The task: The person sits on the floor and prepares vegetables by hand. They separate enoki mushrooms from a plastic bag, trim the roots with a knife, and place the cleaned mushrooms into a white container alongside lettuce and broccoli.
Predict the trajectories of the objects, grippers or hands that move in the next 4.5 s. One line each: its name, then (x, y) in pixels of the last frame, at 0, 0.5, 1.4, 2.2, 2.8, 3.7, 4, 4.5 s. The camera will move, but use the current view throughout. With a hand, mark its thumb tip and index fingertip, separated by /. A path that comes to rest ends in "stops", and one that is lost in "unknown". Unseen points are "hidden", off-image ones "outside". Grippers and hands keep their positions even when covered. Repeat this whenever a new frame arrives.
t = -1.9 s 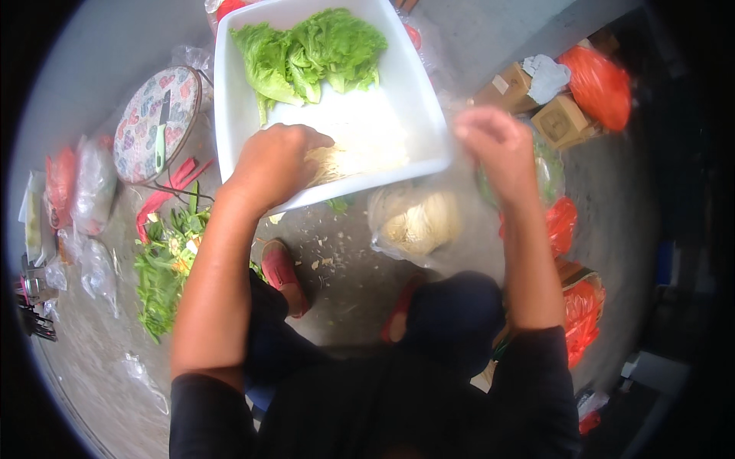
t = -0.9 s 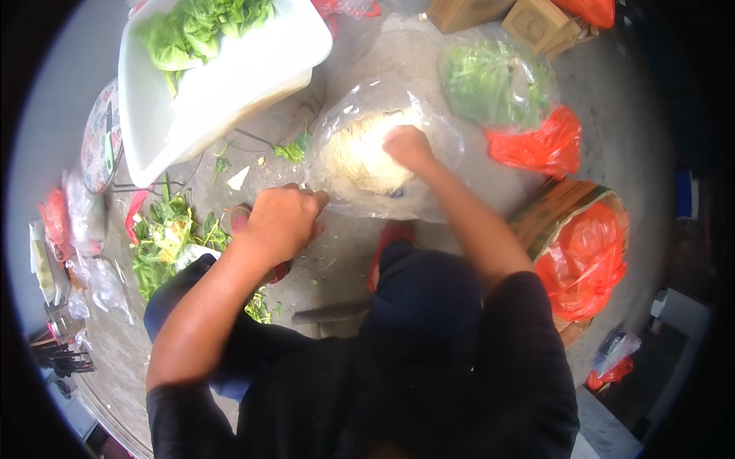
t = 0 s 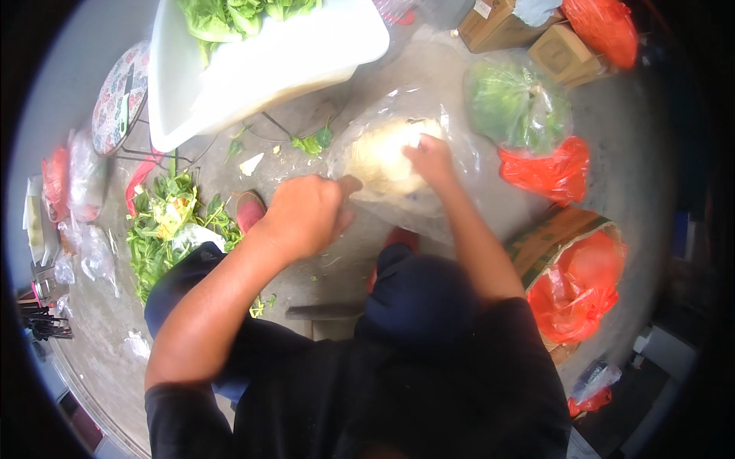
small bunch of white enoki mushrooms: (413, 140) (387, 123) (280, 79) (224, 16) hidden hidden hidden hidden
left hand: (346, 214)/(348, 186) (384, 151)/(388, 137) (269, 63)/(284, 64) (231, 30)/(234, 24) (218, 48)/(227, 38) (315, 129)/(322, 117) (172, 184)/(181, 124) (302, 261)/(307, 255)
right hand: (403, 150)/(413, 155) (386, 133)/(381, 128) (304, 54)/(316, 62) (294, 17)/(305, 19) (355, 12)/(349, 8) (451, 119)/(453, 118) (457, 140)/(427, 106) (329, 199)/(315, 183)

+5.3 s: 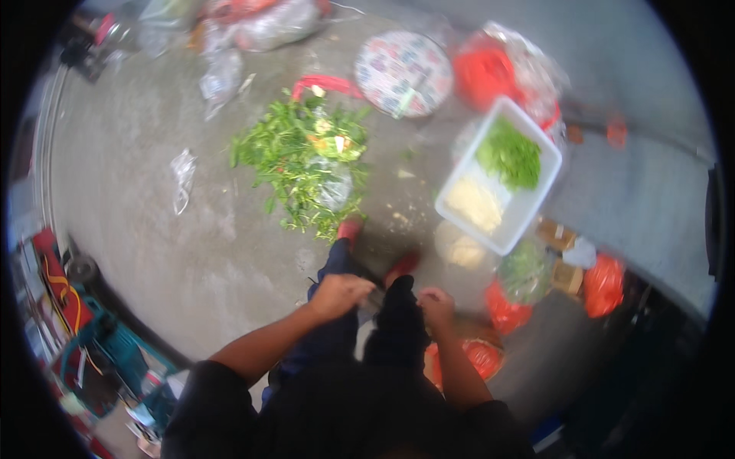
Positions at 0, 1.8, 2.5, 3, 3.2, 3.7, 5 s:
left hand: (363, 289)/(369, 287) outside outside outside outside outside outside
right hand: (421, 294)/(420, 291) outside/(177, 3) (180, 1)/(182, 6) (182, 5)/(184, 9) (185, 6)/(187, 8) outside outside

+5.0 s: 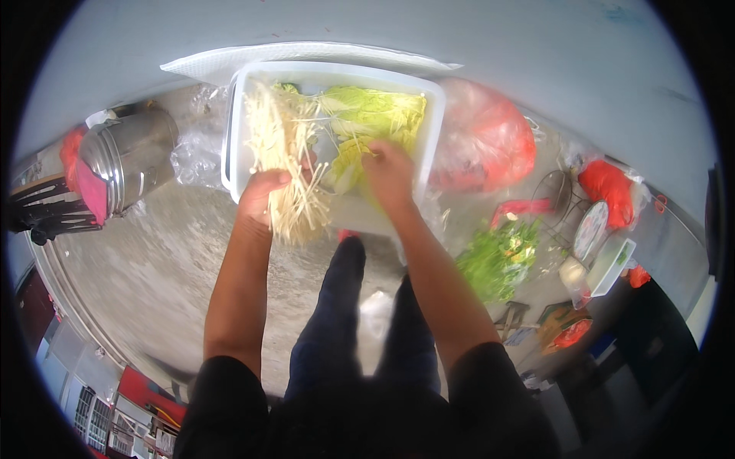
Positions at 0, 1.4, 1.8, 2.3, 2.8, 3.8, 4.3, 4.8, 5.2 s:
large bunch of enoki mushrooms: (283, 161) (227, 239) (235, 234) (243, 232) (252, 232) (267, 228) (258, 231) (267, 231) (320, 237)
few loose enoki strands: (370, 149) (327, 126) (398, 102) (411, 103) (424, 103) (424, 123) (419, 108) (438, 160) (451, 230)
left hand: (288, 177)/(305, 153) (225, 265)/(242, 238) (234, 260)/(250, 229) (240, 257)/(262, 235) (251, 260)/(267, 242) (264, 254)/(287, 237) (257, 253)/(276, 236) (265, 251)/(286, 236) (322, 260)/(346, 238)
right hand: (367, 158)/(373, 146) (341, 132)/(344, 133) (408, 109)/(412, 106) (405, 121)/(406, 116) (400, 100)/(405, 98) (400, 132)/(405, 122) (397, 115)/(407, 116) (434, 153)/(433, 149) (454, 223)/(456, 214)

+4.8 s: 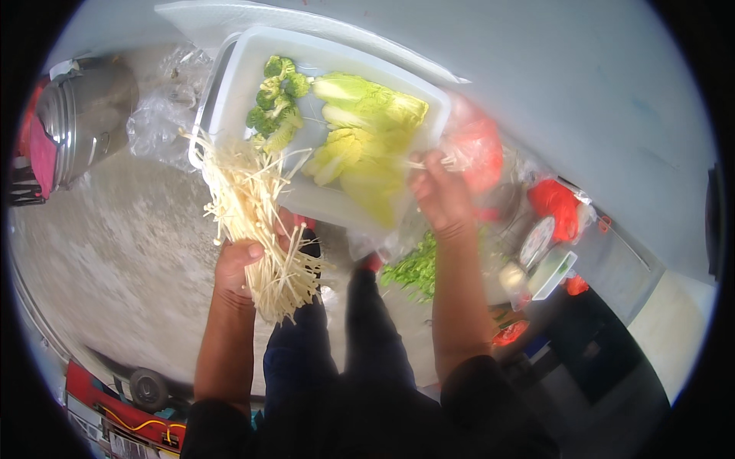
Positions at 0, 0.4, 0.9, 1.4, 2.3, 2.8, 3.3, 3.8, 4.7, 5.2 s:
large bunch of enoki mushrooms: (254, 220) (326, 237) (465, 360) (500, 390) (528, 369) (525, 387) (534, 373) (538, 355) (549, 309) (553, 287)
few loose enoki strands: (434, 164) (443, 231) (473, 362) (479, 404) (490, 373) (509, 391) (520, 380) (535, 366) (551, 303) hidden
left hand: (259, 244)/(278, 227) (330, 257)/(350, 234) (465, 364)/(479, 345) (503, 391)/(505, 385) (531, 369)/(533, 362) (528, 387)/(531, 382) (537, 373)/(540, 367) (538, 359)/(540, 351) (550, 316)/(548, 304) (552, 293)/(553, 284)
right hand: (432, 157)/(430, 153) (446, 225)/(448, 217) (479, 357)/(480, 350) (481, 401)/(481, 395) (494, 370)/(489, 366) (510, 391)/(508, 386) (519, 381)/(517, 377) (535, 364)/(533, 359) (549, 300)/(548, 298) (539, 296)/(541, 292)

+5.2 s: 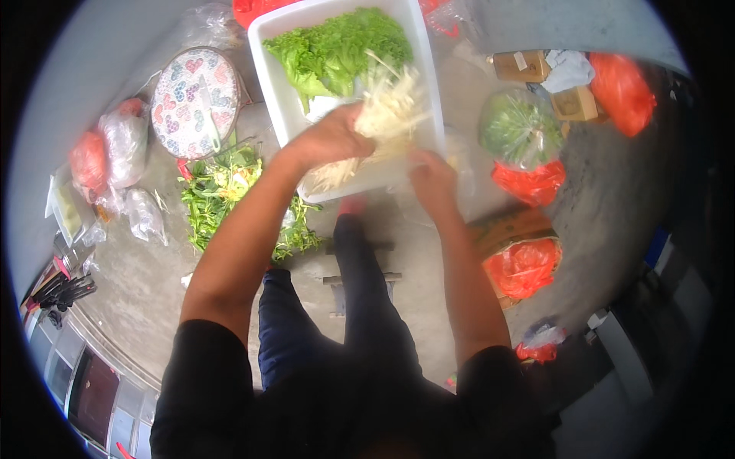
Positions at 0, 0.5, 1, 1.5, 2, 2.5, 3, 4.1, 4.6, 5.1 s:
large bunch of enoki mushrooms: (373, 124) (374, 133) (370, 136) (363, 134) (354, 130) (358, 132) (349, 133) (357, 134) (356, 132) (345, 142)
left hand: (373, 146)/(381, 116) (358, 150)/(362, 122) (356, 126)/(359, 107) (346, 156)/(353, 132) (356, 180)/(356, 160) (343, 142)/(338, 120) (361, 183)/(365, 169) (365, 140)/(361, 129) (364, 147)/(360, 139) (359, 173)/(358, 168)
right hand: (418, 169)/(412, 156) (405, 160)/(401, 145) (399, 158)/(398, 145) (407, 148)/(400, 131) (400, 143)/(394, 133) (396, 120)/(387, 112) (392, 131)/(387, 122) (381, 125)/(383, 122) (384, 116)/(384, 114) (395, 135)/(386, 121)

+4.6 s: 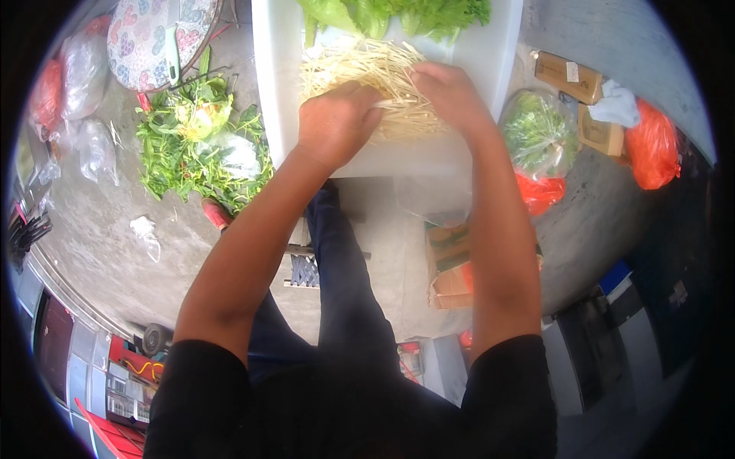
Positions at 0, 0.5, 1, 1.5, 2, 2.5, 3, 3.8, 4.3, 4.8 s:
large bunch of enoki mushrooms: (371, 88) (357, 101) stops
small tuft of enoki stems: hidden hidden (389, 191) (312, 197) (259, 189) (257, 194) (215, 194) (199, 165) stops
wispy clump of enoki scraps: hidden hidden hidden (408, 100) (436, 87) (267, 190) (199, 186) (208, 151) stops
thin white enoki sprig: hidden hidden hidden hidden hidden hidden hidden (204, 112) (164, 193) (170, 230)
left hand: (375, 110)/(372, 98) (364, 148)/(364, 140) (339, 208)/(339, 200) (276, 223)/(271, 217) (234, 220)/(232, 219) (207, 226)/(204, 233) (176, 220)/(178, 214) (215, 230)/(217, 220) (175, 214)/(183, 206) (171, 231)/(177, 231)
right hand: (413, 77)/(411, 73) (422, 106)/(416, 85) (391, 105)/(403, 95) (401, 105)/(405, 101) (426, 104)/(428, 105) (246, 185)/(246, 180) (194, 203)/(198, 191) (201, 115)/(209, 107) (171, 201)/(172, 195) (180, 241)/(183, 228)

